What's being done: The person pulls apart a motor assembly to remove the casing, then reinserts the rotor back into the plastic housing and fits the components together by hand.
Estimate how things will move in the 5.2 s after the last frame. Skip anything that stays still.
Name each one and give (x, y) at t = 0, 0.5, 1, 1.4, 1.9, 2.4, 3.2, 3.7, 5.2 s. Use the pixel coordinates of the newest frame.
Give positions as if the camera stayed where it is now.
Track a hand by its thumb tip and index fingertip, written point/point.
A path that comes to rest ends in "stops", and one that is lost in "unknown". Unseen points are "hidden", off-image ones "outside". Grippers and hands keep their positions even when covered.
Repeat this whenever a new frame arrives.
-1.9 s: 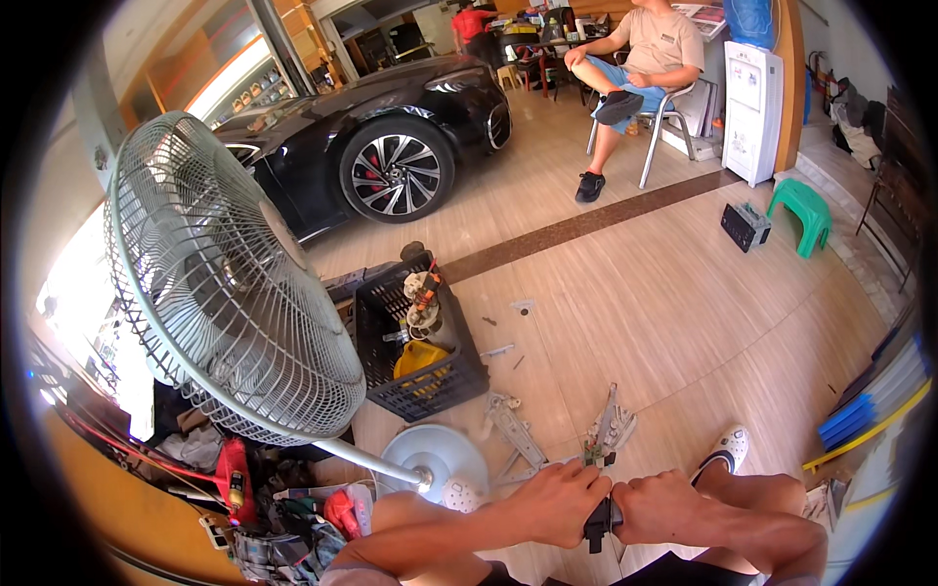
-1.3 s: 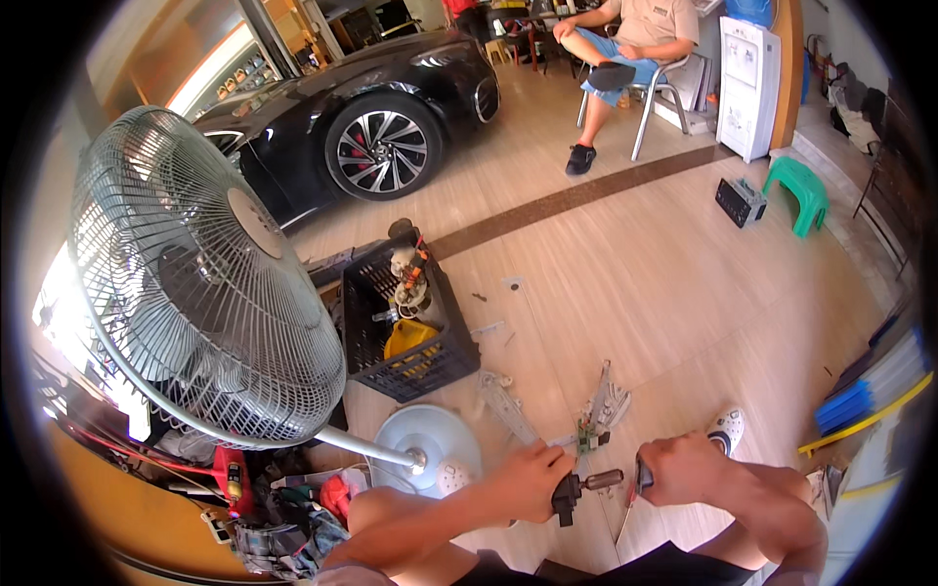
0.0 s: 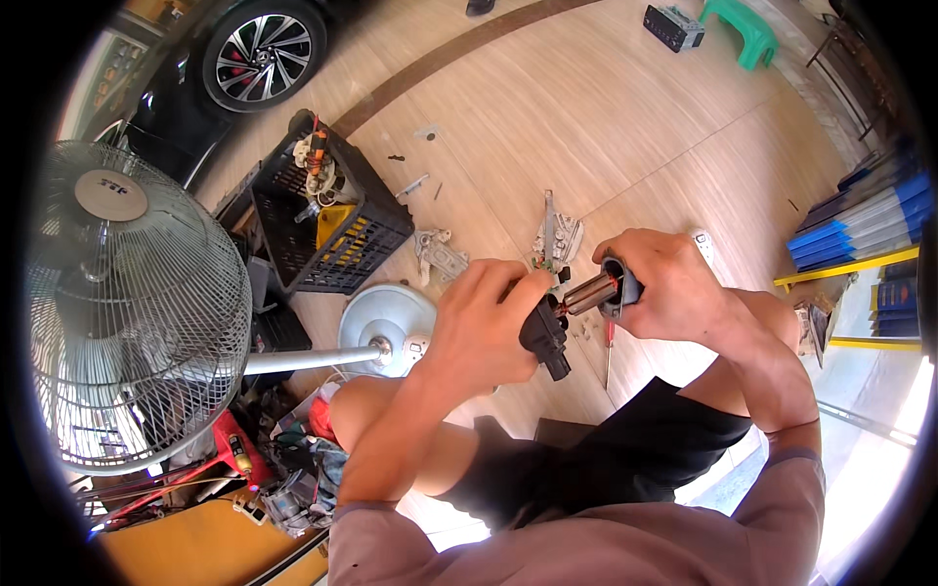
black plastic motor gear housing: (544, 331) (544, 326) (536, 327) (525, 321) (517, 324) (515, 321) (514, 310) (490, 321) (531, 301)
copper-wound motor rotor: (589, 294) (593, 290) (588, 290) (568, 280) (557, 281) (554, 277) (550, 259) (521, 277) (568, 258)
gray metal motor casing: (621, 284) (627, 281) (646, 255) (635, 270) (642, 272) (627, 271) (614, 253) hidden (633, 317)
left hand: (527, 329)/(547, 281) (528, 318)/(550, 282) (518, 323)/(542, 279) (504, 318)/(525, 270) (506, 315)/(515, 270) (497, 320)/(513, 269) (509, 304)/(510, 265) (485, 318)/(485, 282) (534, 300)/(532, 260)
right hand: (617, 292)/(609, 260) (619, 284)/(614, 255) (622, 264)/(635, 239) (599, 293)/(609, 232) (592, 308)/(603, 221) (588, 290)/(601, 222) (604, 265)/(617, 257) (610, 291)/(618, 286) (592, 293)/(546, 215)

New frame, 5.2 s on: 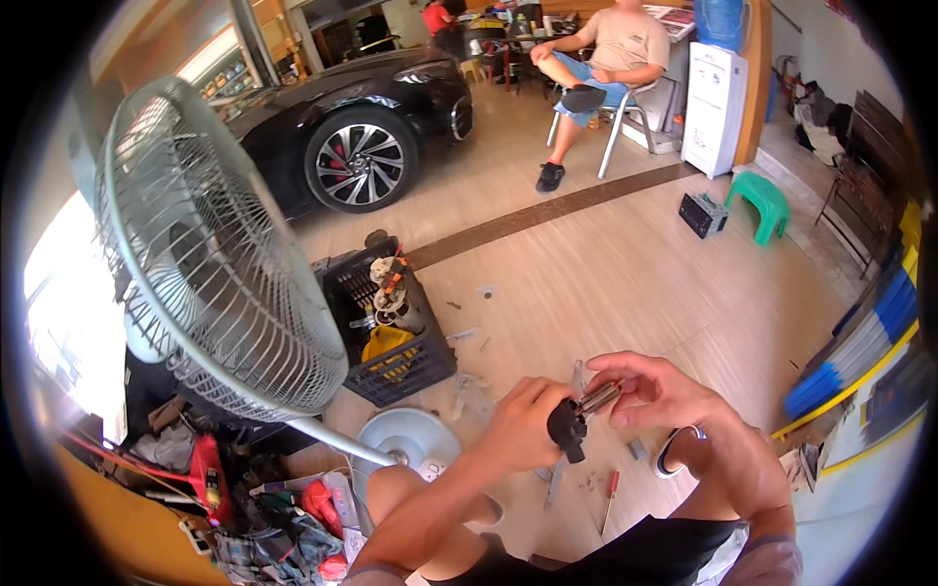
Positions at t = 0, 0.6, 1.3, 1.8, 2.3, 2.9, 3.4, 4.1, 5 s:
black plastic motor gear housing: (566, 428) (573, 439) (576, 450) (574, 460) (573, 379) (582, 372) (562, 384) (552, 386) (547, 394)
copper-wound motor rotor: (599, 397) (613, 410) (616, 420) (611, 444) (622, 392) (624, 395) (598, 414) (590, 422) (583, 426)
left hand: (566, 430)/(574, 396) (565, 439)/(580, 402) (568, 445)/(583, 418) (566, 455)/(582, 429) (558, 399)/(538, 341) (552, 364)/(564, 380) (562, 376)/(574, 377) (533, 361)/(556, 368) (534, 354)/(547, 368)
right hand: (614, 421)/(590, 364) (601, 424)/(589, 414) (600, 431)/(597, 432) (595, 454)/(602, 456) (600, 398)/(604, 398) (602, 399)/(613, 387) (588, 423)/(603, 404) (579, 425)/(593, 410) (572, 433)/(582, 414)

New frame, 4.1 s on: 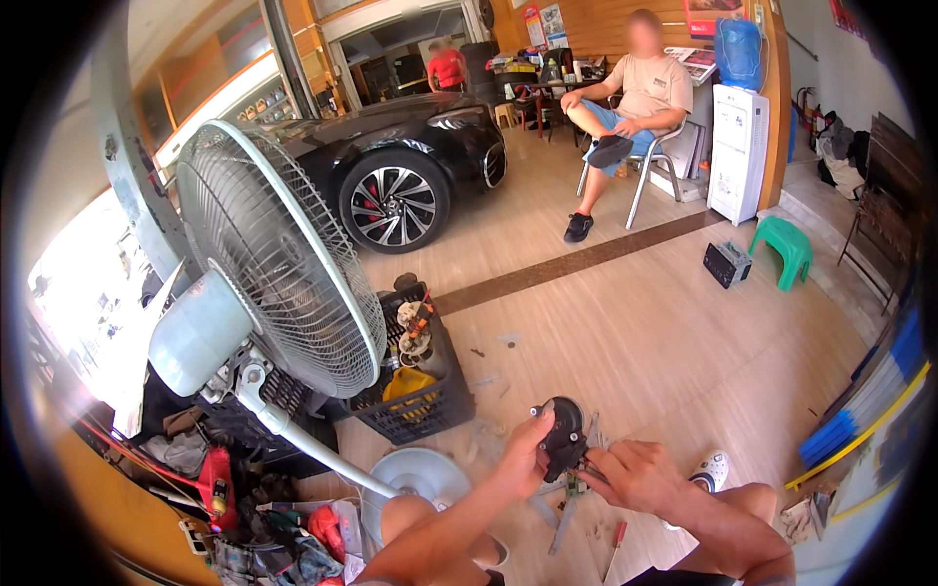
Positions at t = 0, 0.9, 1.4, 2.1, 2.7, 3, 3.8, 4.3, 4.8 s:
black plastic motor gear housing: (561, 435) (556, 443) (553, 441) (559, 431) (559, 434) (548, 424) (545, 423) (544, 415) (536, 426)
copper-wound motor rotor: (595, 472) (588, 475) (589, 475) (600, 468) (599, 464) (598, 453) (590, 453) (590, 449) (581, 457)
left hand: (544, 411)/(567, 419) (546, 404)/(559, 418) (559, 411)/(554, 409) (548, 422)/(564, 402) (568, 425)/(575, 425) (552, 400)/(561, 412) (551, 401)/(557, 414) (558, 401)/(555, 406) (545, 405)/(550, 418)
right hand: (584, 474)/(598, 460) (577, 481)/(588, 463) (576, 482)/(586, 463) (580, 476)/(595, 453) (578, 477)/(594, 450) (588, 465)/(599, 432) (585, 467)/(597, 450) (584, 461)/(594, 439) (576, 471)/(586, 452)

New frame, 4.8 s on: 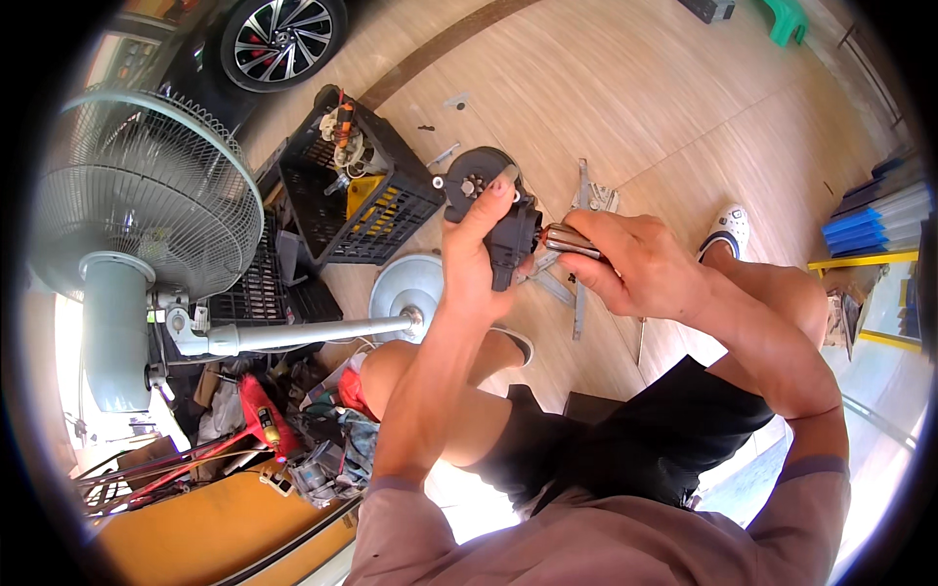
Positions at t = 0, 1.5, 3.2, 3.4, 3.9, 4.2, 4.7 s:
black plastic motor gear housing: (492, 208) (476, 201) (487, 187) (500, 210) (507, 207) (511, 201) (527, 169)
copper-wound motor rotor: (572, 242) (548, 232) (555, 213) (569, 240) (578, 246) (584, 240) (586, 197)
left hand: (494, 174)/(512, 190) (452, 153)/(488, 174) (472, 166)/(497, 179) (500, 174)/(512, 181) (514, 189)/(520, 183) (521, 188)/(527, 183) (545, 163)/(550, 165)
right hand: (570, 264)/(577, 233) (549, 262)/(576, 234) (565, 245)/(568, 209) (567, 252)/(577, 230) (561, 262)/(576, 246) (562, 259)/(581, 244) (579, 214)/(601, 196)

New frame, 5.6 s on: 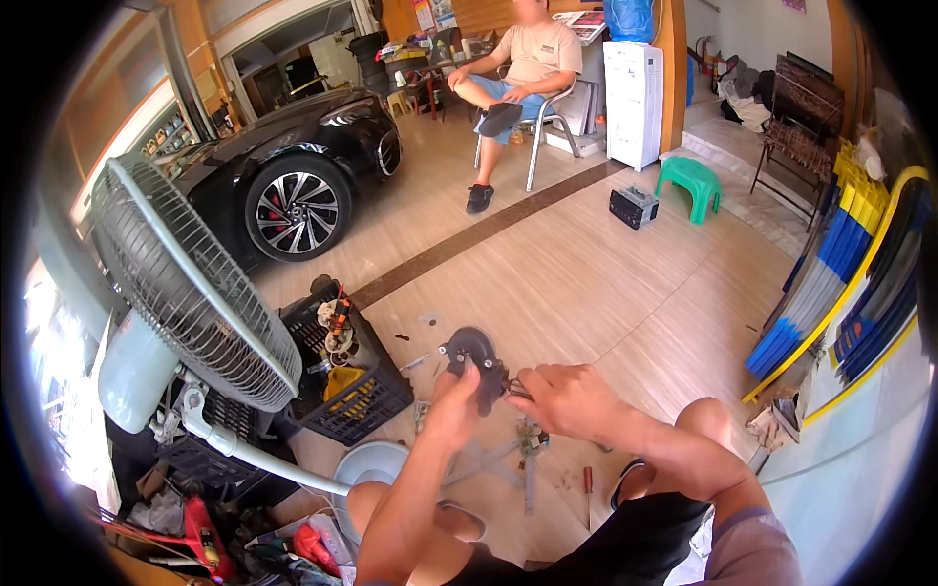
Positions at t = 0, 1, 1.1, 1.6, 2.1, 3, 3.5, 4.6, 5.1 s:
black plastic motor gear housing: (478, 366) (477, 406) (475, 402) (451, 397) (444, 380) (461, 392) (449, 373) (451, 385) (454, 380)
copper-wound motor rotor: (520, 390) (502, 432) hidden hidden hidden (499, 417) (479, 384) (489, 402) (495, 397)
left hand: (465, 357)/(489, 356) (456, 364)/(472, 383) (453, 363)/(468, 381) (420, 362)/(444, 372) (404, 351)/(431, 365) (426, 357)/(452, 369) (411, 339)/(448, 359) stops
right hand: (514, 400)/(532, 384) (500, 441)/(522, 433) (494, 441)/(521, 437) (475, 424)/(492, 432) (474, 402)/(483, 421) (485, 420)/(499, 425) (495, 409)/(504, 381) (501, 416)/(502, 391) (507, 414)/(501, 381)

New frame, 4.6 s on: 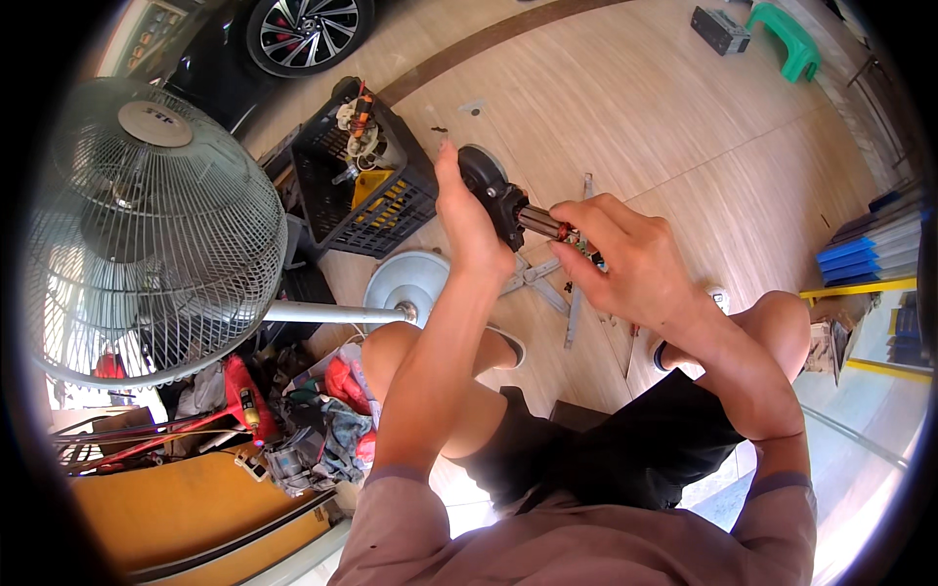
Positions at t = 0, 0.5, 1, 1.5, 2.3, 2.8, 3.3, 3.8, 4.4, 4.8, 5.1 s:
black plastic motor gear housing: (492, 193) (496, 187) (489, 188) (517, 195) (528, 190) (553, 176) (534, 196) (528, 202) stops
copper-wound motor rotor: (545, 224) (551, 215) (543, 208) (565, 223) (589, 214) (608, 205) (588, 228) (580, 234) (577, 239) stops
left hand: (441, 139)/(480, 167) (442, 136)/(479, 160) (431, 137)/(470, 159) (457, 156)/(493, 164) (477, 147)/(515, 170) (503, 129)/(539, 156) (495, 144)/(517, 168) (493, 152)/(518, 167) (489, 142)/(509, 172) (485, 151)/(513, 169) (484, 151)/(509, 174)
right hand: (559, 247)/(565, 211) (570, 247)/(565, 195) (677, 143)/(593, 166) (582, 240)/(571, 203) (595, 200)/(589, 211) (612, 221)/(609, 207) (583, 243)/(590, 216) (576, 252)/(581, 220) (573, 250)/(576, 222) (566, 256)/(569, 218) (565, 258)/(568, 217)

